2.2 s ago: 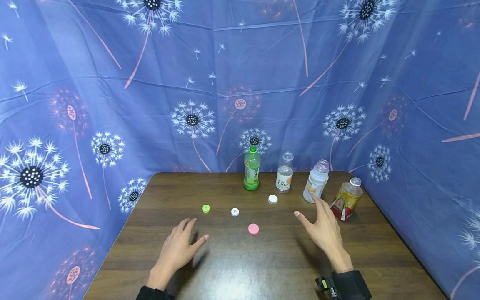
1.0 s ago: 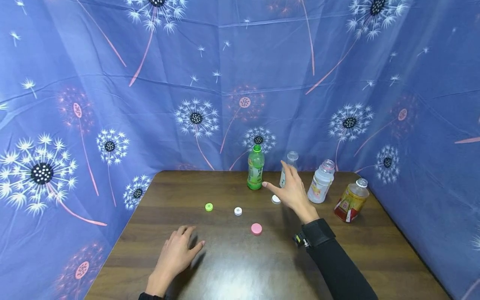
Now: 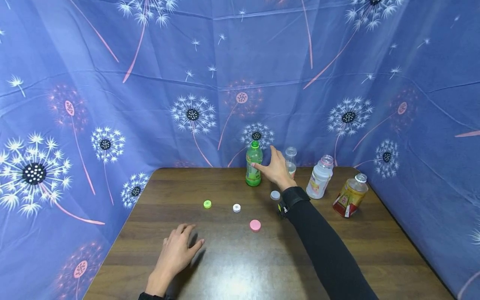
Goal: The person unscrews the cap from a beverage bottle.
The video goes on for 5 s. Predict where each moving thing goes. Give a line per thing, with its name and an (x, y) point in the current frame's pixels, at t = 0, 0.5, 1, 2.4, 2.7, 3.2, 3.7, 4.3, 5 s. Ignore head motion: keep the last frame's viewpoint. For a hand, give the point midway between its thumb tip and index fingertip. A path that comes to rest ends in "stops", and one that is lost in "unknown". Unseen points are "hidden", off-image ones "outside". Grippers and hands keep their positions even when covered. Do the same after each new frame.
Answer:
green plastic bottle: (253, 164) (253, 164) (254, 164) (265, 170) (269, 174) (267, 190) (261, 214) (256, 241) (259, 245)
left hand: (199, 236) (199, 236) (198, 236) (201, 237) (201, 238) (203, 238) (205, 238) (209, 239) (212, 226)
right hand: (264, 154) (260, 155) (257, 154) (269, 159) (272, 163) (272, 180) (265, 205) (258, 232) (260, 239)

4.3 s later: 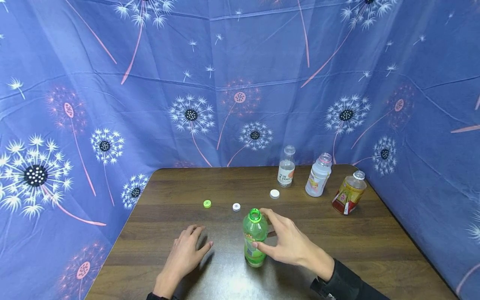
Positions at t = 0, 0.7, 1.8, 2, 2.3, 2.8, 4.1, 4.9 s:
green bottle cap: (207, 203) (207, 203) (207, 203) (209, 203) (208, 203) (209, 203) (250, 208) (259, 219)
left hand: (209, 238) (211, 225) (213, 203) (212, 202) (210, 206) (211, 205) (255, 209) (264, 220)

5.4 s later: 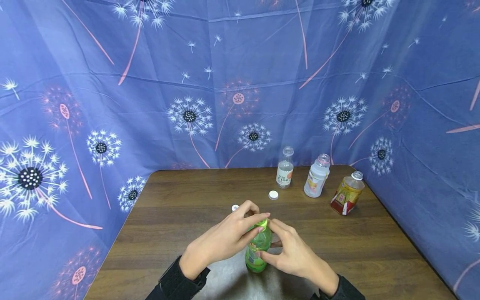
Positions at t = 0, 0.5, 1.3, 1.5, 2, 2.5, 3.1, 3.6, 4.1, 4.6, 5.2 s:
left hand: (266, 225) (266, 226) (274, 233) (276, 232) (271, 227) (270, 225) (266, 227) (271, 234) (270, 225) (267, 228) (269, 231)

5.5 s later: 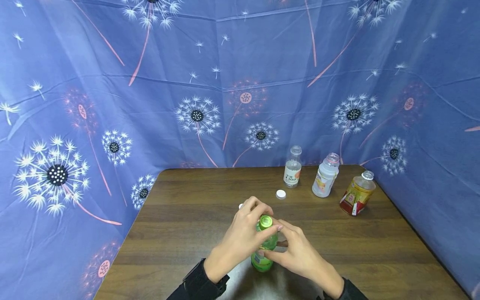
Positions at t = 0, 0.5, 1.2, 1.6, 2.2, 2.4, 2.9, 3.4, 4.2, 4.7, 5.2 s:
left hand: (279, 225) (275, 225) (274, 225) (269, 227) (272, 227) (272, 227) (271, 231) (273, 231) (274, 229) (275, 228) (271, 229)

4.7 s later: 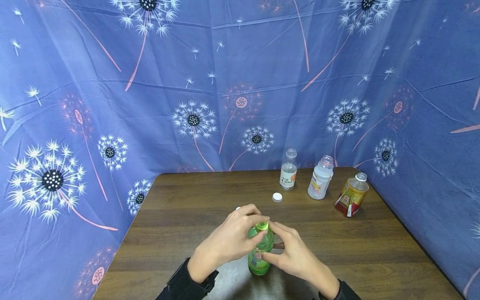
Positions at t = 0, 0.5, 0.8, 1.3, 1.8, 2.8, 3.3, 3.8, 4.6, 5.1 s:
green plastic bottle: (260, 249) (261, 248) (260, 248) (261, 248) (260, 249) (259, 249) (261, 235) (266, 202) (263, 181) (262, 175)
green bottle cap: (263, 226) (262, 224) (262, 223) (264, 224) (263, 226) (261, 225) (266, 210) (269, 179) (264, 159) (263, 153)
left hand: (271, 230) (267, 231) (268, 229) (270, 230) (269, 233) (261, 228) (235, 237) (223, 244) (211, 243) (206, 237)
right hand: (260, 241) (260, 244) (260, 243) (260, 240) (260, 241) (259, 239) (262, 224) (267, 193) (263, 171) (264, 164)

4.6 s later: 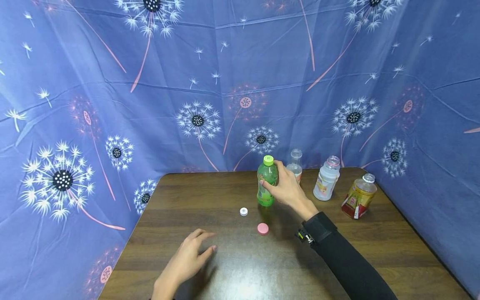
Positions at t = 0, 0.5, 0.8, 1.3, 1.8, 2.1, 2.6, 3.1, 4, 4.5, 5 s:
green plastic bottle: (267, 182) (266, 175) (268, 174) (261, 170) stops
green bottle cap: (269, 160) (267, 154) (270, 152) (262, 149) stops
left hand: (216, 244) (211, 237) (210, 233) (208, 233) (206, 232) (206, 232) (207, 234) (209, 236) (210, 237) (209, 235) (207, 230)
right hand: (268, 172) (268, 165) (270, 162) (263, 159) (264, 160) (265, 159) (280, 141) (297, 147) (298, 164) (301, 162) (302, 161)

